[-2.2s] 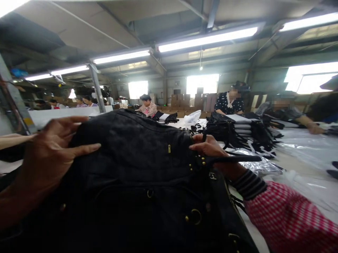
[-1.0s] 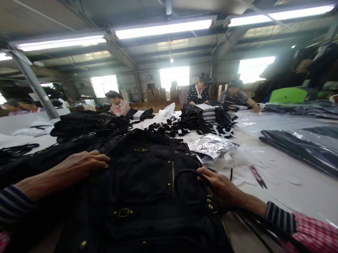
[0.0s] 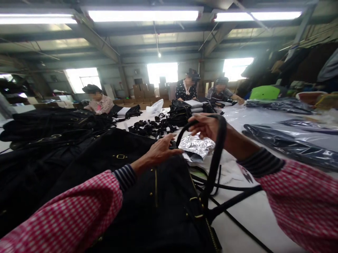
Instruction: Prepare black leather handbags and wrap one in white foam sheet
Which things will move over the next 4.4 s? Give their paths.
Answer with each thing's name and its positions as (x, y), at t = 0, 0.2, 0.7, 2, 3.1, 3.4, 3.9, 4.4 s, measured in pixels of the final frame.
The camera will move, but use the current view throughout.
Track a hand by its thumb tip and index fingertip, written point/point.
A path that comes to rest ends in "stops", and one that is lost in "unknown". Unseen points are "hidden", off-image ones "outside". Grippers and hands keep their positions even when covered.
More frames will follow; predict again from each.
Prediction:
black leather handbag with gold buckles: (140, 197) (143, 196) (142, 185) (144, 184) (145, 184) (143, 182) (142, 183) (141, 186)
left hand: (183, 150)/(178, 140) (164, 129)/(164, 134) (154, 135)/(154, 135) (153, 136)/(160, 132) (160, 176)/(168, 179) (163, 178)/(167, 185) (162, 175)/(166, 182) (161, 175)/(164, 183)
right hand: (191, 115)/(187, 121) (168, 135)/(166, 124) (179, 173)/(180, 168) (188, 171)/(186, 167) (194, 195)/(189, 197) (230, 163)/(228, 164) (211, 155)/(210, 159) (198, 164)/(197, 168)

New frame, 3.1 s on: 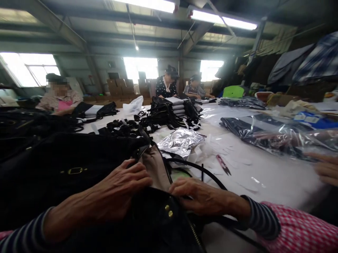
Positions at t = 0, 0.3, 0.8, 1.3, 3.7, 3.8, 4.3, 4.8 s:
black leather handbag with gold buckles: (116, 204) (115, 199) (113, 202) (111, 207) (113, 217) (113, 219) (109, 223) (106, 224)
right hand: (178, 204)/(172, 208) (211, 160)/(210, 162) (194, 155)/(193, 158) (181, 165)/(181, 170) (148, 156)/(152, 159) stops

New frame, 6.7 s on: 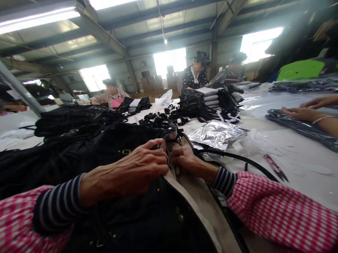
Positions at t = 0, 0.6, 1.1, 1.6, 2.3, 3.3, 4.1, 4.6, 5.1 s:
black leather handbag with gold buckles: (151, 197) (151, 203) (155, 192) (156, 186) (156, 186) (154, 184) (155, 187) stops
left hand: (157, 173)/(161, 181) (172, 198)/(175, 184) (174, 151)/(171, 156) (171, 152)/(173, 154) (174, 152)/(172, 153) (172, 152)/(170, 153) (171, 151)/(170, 152) stops
right hand: (174, 161)/(174, 164) (184, 174)/(184, 175) (178, 151)/(177, 153) (178, 153)/(177, 155) (250, 145)/(250, 147) (271, 170)/(278, 177) (254, 159)/(266, 168) (189, 160)/(193, 166) (181, 157)/(184, 161)

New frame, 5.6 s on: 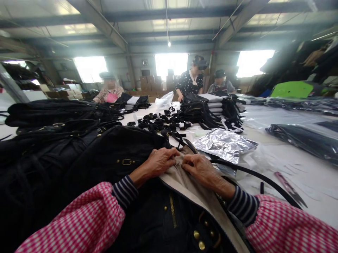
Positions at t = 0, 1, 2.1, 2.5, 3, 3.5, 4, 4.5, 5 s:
black leather handbag with gold buckles: (158, 200) (157, 190) (157, 198) (157, 201) (157, 207) (159, 207) (159, 211) (162, 207) (161, 200)
bundled black shoulder strap: hidden hidden (147, 121) (205, 128) (229, 148) (192, 147) (201, 158) (200, 156) (193, 148)
left hand: (175, 161)/(180, 159) (188, 168)/(185, 166) unknown
right hand: (184, 164)/(186, 169) (185, 158)/(189, 159) (150, 120)/(150, 119) (202, 129)/(210, 132) (219, 141)/(220, 145) (218, 154)/(212, 149) (220, 177)/(208, 174) (212, 165)/(210, 167) (194, 146)/(194, 146)

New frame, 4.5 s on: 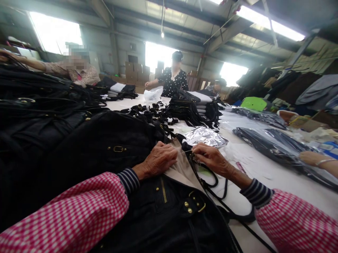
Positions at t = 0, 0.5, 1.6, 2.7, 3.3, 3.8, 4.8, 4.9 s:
black leather handbag with gold buckles: (151, 190) (150, 184) (152, 186) (150, 183) (149, 182) (147, 187) stops
bundled black shoulder strap: (187, 148) (181, 141) (179, 142) (175, 141) (175, 142) (178, 146) stops
left hand: (175, 161)/(173, 160) (175, 158)/(172, 158) (174, 153)/(171, 155) (174, 149)/(171, 152) (178, 147)/(171, 149) (175, 148)/(176, 150) (174, 150)/(173, 152) (173, 150)/(173, 152)
right hand: (196, 155)/(194, 157) (183, 139)/(183, 139) (180, 141)/(179, 137) (179, 142)/(177, 142) (178, 141)/(179, 144) (177, 147)/(176, 150) (174, 147)/(175, 149) (173, 148)/(174, 150)

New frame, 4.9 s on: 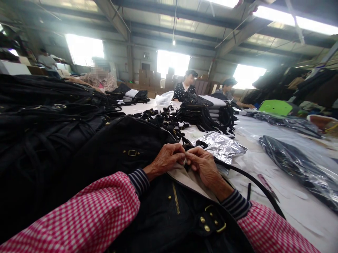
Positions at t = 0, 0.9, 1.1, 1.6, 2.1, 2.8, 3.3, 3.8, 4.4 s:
black leather handbag with gold buckles: (161, 193) (160, 188) (168, 194) (172, 207) (176, 198) (163, 172) (164, 169) (163, 175) (164, 168)
bundled black shoulder strap: (192, 149) (191, 149) (193, 143) (191, 141) hidden hidden hidden hidden hidden
left hand: (187, 156)/(186, 157) (188, 187)/(198, 189) (181, 163)/(182, 170) (189, 141)/(192, 153) (206, 171)/(207, 153) (187, 123)/(181, 127) (185, 121)/(181, 125) (180, 129)/(176, 130) (188, 134)/(185, 135)
right hand: (186, 153)/(188, 155) (203, 153)/(193, 149) (205, 145)/(199, 145) (187, 169)/(189, 160) (204, 175)/(203, 176) (187, 137)/(187, 132) (186, 128)/(185, 124) (195, 143)/(193, 143) (193, 140)/(191, 141)

